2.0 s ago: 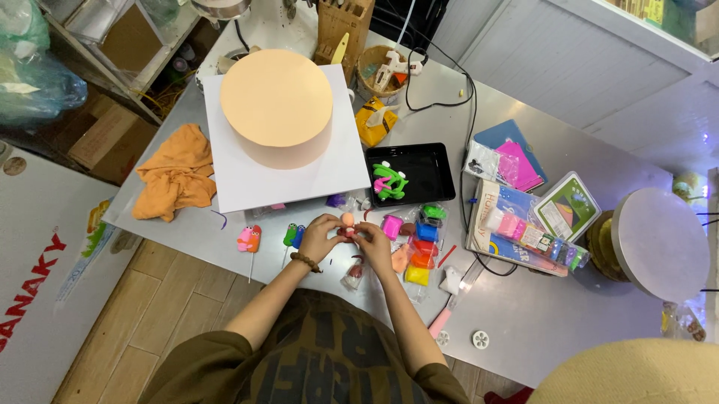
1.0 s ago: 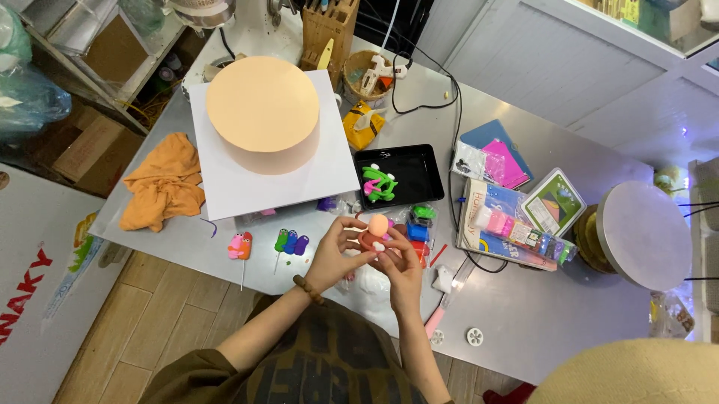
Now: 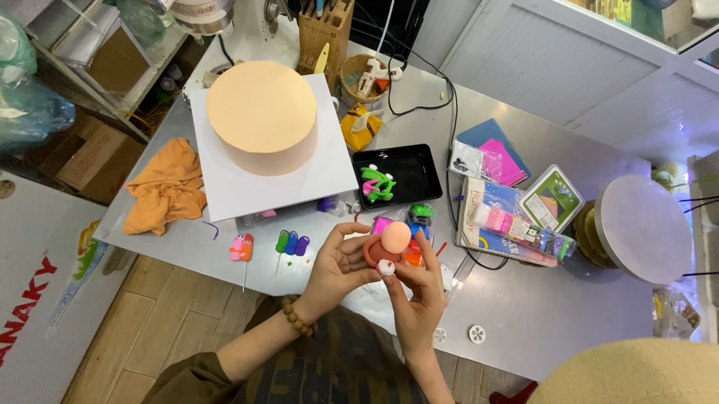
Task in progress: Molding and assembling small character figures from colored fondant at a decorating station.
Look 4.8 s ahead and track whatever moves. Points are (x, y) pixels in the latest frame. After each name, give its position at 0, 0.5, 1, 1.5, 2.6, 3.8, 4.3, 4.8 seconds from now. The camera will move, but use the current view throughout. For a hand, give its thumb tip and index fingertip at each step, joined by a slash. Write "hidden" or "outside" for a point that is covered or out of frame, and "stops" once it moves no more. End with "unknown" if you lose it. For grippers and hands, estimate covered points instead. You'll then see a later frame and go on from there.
left hand: (378, 283)/(367, 231) (380, 273)/(367, 222) (387, 258)/(378, 221) (385, 254)/(386, 238) (385, 265)/(386, 247) (386, 268)/(384, 241) (388, 271)/(385, 246) (368, 240)/(387, 236)
right hand: (384, 278)/(397, 267) (408, 264)/(405, 242) (410, 263)/(397, 238) (398, 267)/(407, 242) (407, 270)/(407, 254) (409, 265)/(413, 233) (399, 269)/(409, 239) (411, 253)/(421, 209)

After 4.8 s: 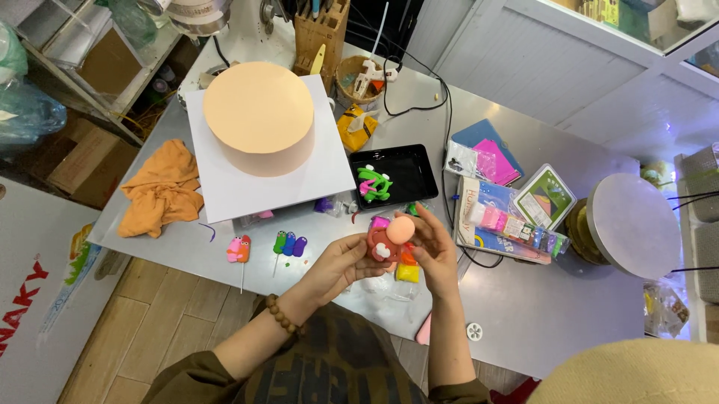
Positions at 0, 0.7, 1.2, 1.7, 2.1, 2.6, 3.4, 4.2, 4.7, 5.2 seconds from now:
red fondant figure with peach head: (389, 240) (391, 223) (378, 221) (334, 235) stops
bag of light pink fondant: (264, 214) (264, 214) (264, 214) (264, 214) (264, 214) (270, 221) (281, 223) (360, 259) (375, 261) (398, 253)
left hand: (365, 240)/(383, 236) (374, 233)/(384, 209) (363, 232)/(372, 207) (331, 239)/(332, 230) (335, 242)/(327, 232) (257, 216)/(250, 218) (278, 219)/(267, 218) (340, 254)/(350, 253) (363, 269)/(363, 255) (357, 247)/(359, 239)
right hand: (407, 253)/(416, 209) (385, 249)/(416, 213) (386, 254)/(413, 208) (390, 252)/(391, 243) (382, 262)/(382, 254) (377, 267)/(376, 258) (361, 270)/(360, 261) (371, 261)/(360, 254) (381, 257)/(369, 261) (415, 253)/(400, 249)

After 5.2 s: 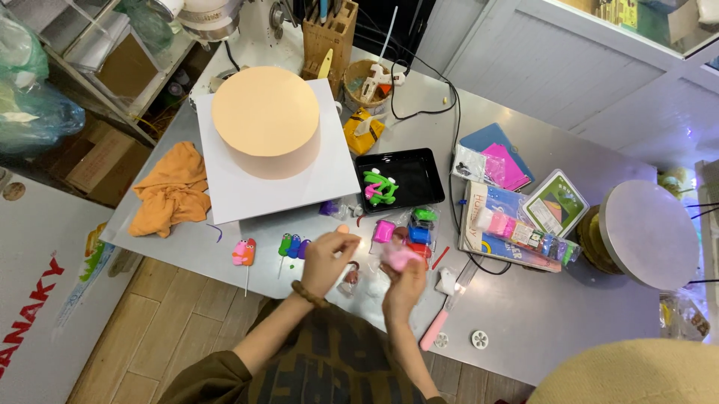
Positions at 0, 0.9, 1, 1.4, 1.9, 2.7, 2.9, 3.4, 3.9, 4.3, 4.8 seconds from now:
small thin strip of pink fondant: (357, 239) hidden hidden hidden hidden (401, 278) (336, 233) (338, 264) (342, 254) stops
left hand: (358, 250)/(361, 242) (397, 313)/(421, 271) (399, 322)/(426, 279) (393, 333)/(436, 274) (393, 337)/(443, 282) (400, 274)/(399, 268) (336, 239)/(336, 235) (332, 264)/(331, 254) (333, 258)/(338, 251) (338, 261)/(341, 250) (338, 256)/(336, 244)
right hand: (417, 257)/(402, 253) (464, 289)/(463, 223) (470, 300)/(473, 229) (480, 315)/(489, 237) (493, 311)/(501, 233) (451, 245)/(417, 209) (376, 247)/(383, 230) (335, 269)/(337, 262) (346, 259)/(346, 256) stops

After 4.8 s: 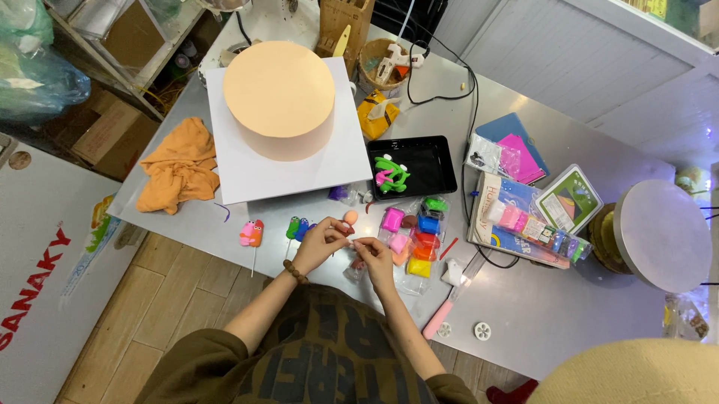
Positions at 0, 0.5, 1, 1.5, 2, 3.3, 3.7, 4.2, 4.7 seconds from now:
red fondant figure with peach head: (347, 222) (347, 222) (347, 222) (347, 222) (347, 222) (347, 222) (345, 226) (361, 220) (397, 242)
small thin strip of pink fondant: (351, 241) (357, 243) (358, 239) (365, 243) (368, 246) (348, 235) (354, 230) hidden hidden
left hand: (347, 243)/(345, 230) (353, 252)/(352, 245) (352, 240)/(356, 232) (364, 253)/(362, 234) (357, 245)/(352, 229) (339, 241)/(341, 233) (338, 242)/(334, 223) (362, 241)/(352, 219) (383, 262)/(384, 247)
right hand: (354, 246)/(355, 242) (361, 247)/(365, 238) (367, 248)/(370, 238) (368, 247)/(372, 239) (379, 243)/(382, 237) (350, 245)/(357, 228) (355, 237)/(356, 230) (377, 226)/(371, 218) (401, 265)/(405, 230)

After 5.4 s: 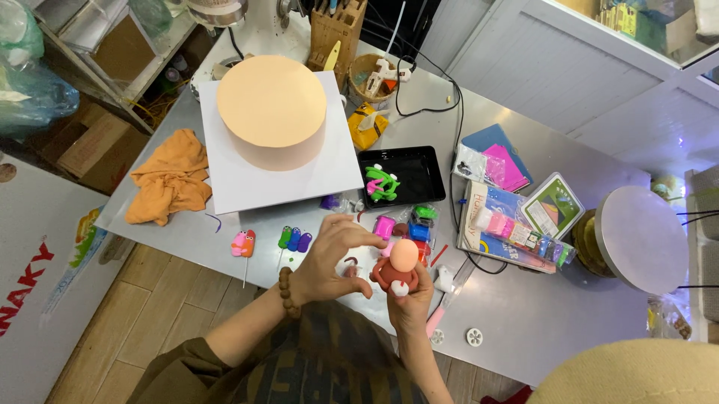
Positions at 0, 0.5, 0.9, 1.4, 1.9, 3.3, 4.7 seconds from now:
red fondant figure with peach head: (399, 267) (395, 267) (398, 255) (408, 234) (412, 236) (406, 231) (400, 233)
left hand: (379, 296)/(383, 244) (378, 294)/(380, 238) (382, 275)/(385, 224) (333, 236)/(336, 225) (331, 251)/(324, 245) (396, 248)/(397, 228) (391, 251)/(385, 239)
right hand: (387, 290)/(406, 256) (381, 288)/(405, 256) (410, 283)/(403, 243) (420, 252)/(411, 241) (420, 254)/(411, 241) (401, 254)/(401, 241) (399, 255)/(394, 245)

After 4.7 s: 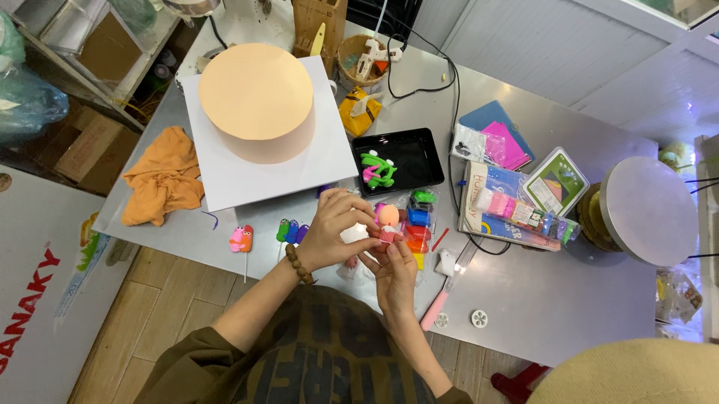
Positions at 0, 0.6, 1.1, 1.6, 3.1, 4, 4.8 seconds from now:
red fondant figure with peach head: (386, 224) (386, 226) (383, 228) (386, 228) (382, 226) (386, 240) (388, 239)
left hand: (383, 241)/(376, 230) (381, 240)/(384, 228) (377, 239)/(379, 227) (382, 243)/(378, 230) (375, 241)/(376, 236) (370, 264)/(374, 228) (373, 269)/(374, 237)
right hand: (394, 244)/(388, 234) (392, 251)/(389, 239) (393, 253)/(389, 239) (392, 251)/(392, 238) (386, 252)/(385, 239) (387, 267)/(396, 225) (385, 266)/(404, 232)

